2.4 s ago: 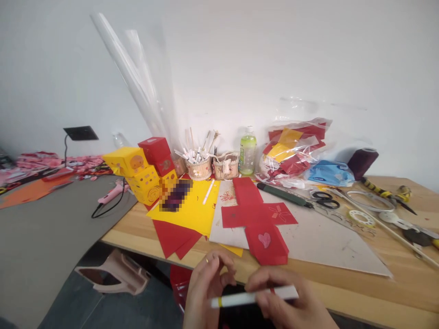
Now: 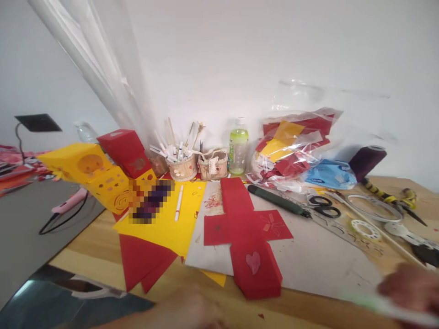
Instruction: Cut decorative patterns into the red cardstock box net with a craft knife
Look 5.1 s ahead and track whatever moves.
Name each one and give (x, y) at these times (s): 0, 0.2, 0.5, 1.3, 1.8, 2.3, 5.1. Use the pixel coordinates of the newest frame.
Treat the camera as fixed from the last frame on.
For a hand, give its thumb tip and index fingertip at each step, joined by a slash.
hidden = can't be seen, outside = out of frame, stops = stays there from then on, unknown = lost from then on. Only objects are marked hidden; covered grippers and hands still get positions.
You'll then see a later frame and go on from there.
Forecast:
white marker with yellow-green tip: hidden hidden (308, 215) (313, 226) (319, 223) (334, 218) hidden

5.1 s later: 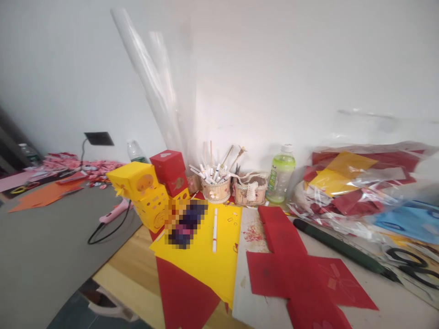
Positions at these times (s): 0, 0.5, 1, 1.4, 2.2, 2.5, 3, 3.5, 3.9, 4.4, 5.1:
white marker with yellow-green tip: hidden hidden (266, 273) (223, 238) (219, 238) stops
white marker with red tip: hidden hidden hidden hidden hidden hidden hidden (320, 183) outside outside (424, 311)

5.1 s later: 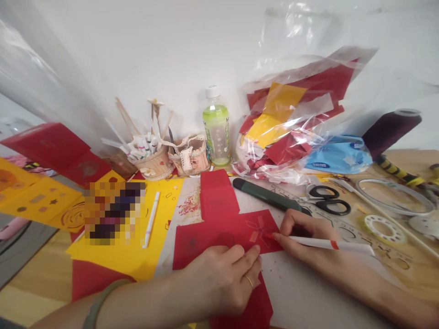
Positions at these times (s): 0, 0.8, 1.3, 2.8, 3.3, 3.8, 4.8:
left hand: (261, 276)/(261, 262) (256, 276)/(261, 262) (255, 275)/(260, 262) (253, 277)/(260, 262) (252, 277)/(260, 262) (252, 276)/(261, 261) (248, 275)/(258, 263)

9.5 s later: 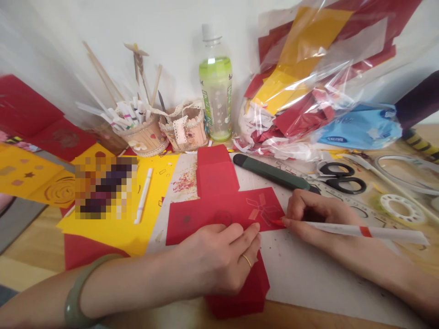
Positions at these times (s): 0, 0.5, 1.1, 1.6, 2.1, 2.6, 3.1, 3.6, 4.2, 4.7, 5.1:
white marker with red tip: (348, 229) (342, 229) (349, 230) (344, 229) (345, 228) (349, 228) (351, 230) (375, 208) (377, 201) (359, 226) (337, 256)
left hand: (248, 253)/(260, 241) (248, 253)/(259, 240) (247, 254)/(259, 239) (247, 253)/(259, 239) (247, 254)/(259, 240) (247, 253)/(259, 240) (249, 252)/(261, 239) (252, 248)/(259, 244) (179, 232)/(204, 215) (180, 301)/(202, 272) (198, 269)/(212, 246)
right hand: (282, 217)/(303, 225) (279, 217)/(300, 227) (279, 217)/(300, 227) (278, 216)/(295, 226) (278, 215)/(295, 226) (280, 213)/(300, 226) (285, 217)/(307, 227) (302, 193)/(324, 216) (323, 180)/(323, 193) unknown

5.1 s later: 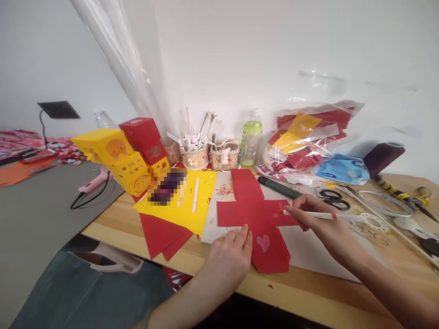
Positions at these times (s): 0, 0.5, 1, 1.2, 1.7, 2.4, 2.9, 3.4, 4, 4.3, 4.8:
white marker with red tip: (324, 216) (263, 202) (307, 176) (320, 178) (291, 197) (264, 214) stops
red cross-shaped cardstock box net: (257, 213) (257, 213) (251, 209) (253, 211) (256, 208) (249, 202) stops
left hand: (241, 246)/(249, 232) (240, 243)/(248, 231) (217, 235)/(225, 222) (214, 233)/(223, 221) (217, 232)/(227, 221) (220, 232)/(228, 222) stops
right hand: (285, 207)/(297, 218) (242, 199)/(253, 205) (286, 163)/(298, 184) (304, 165)/(317, 182) (271, 190)/(276, 200) (242, 207)/(252, 216) stops

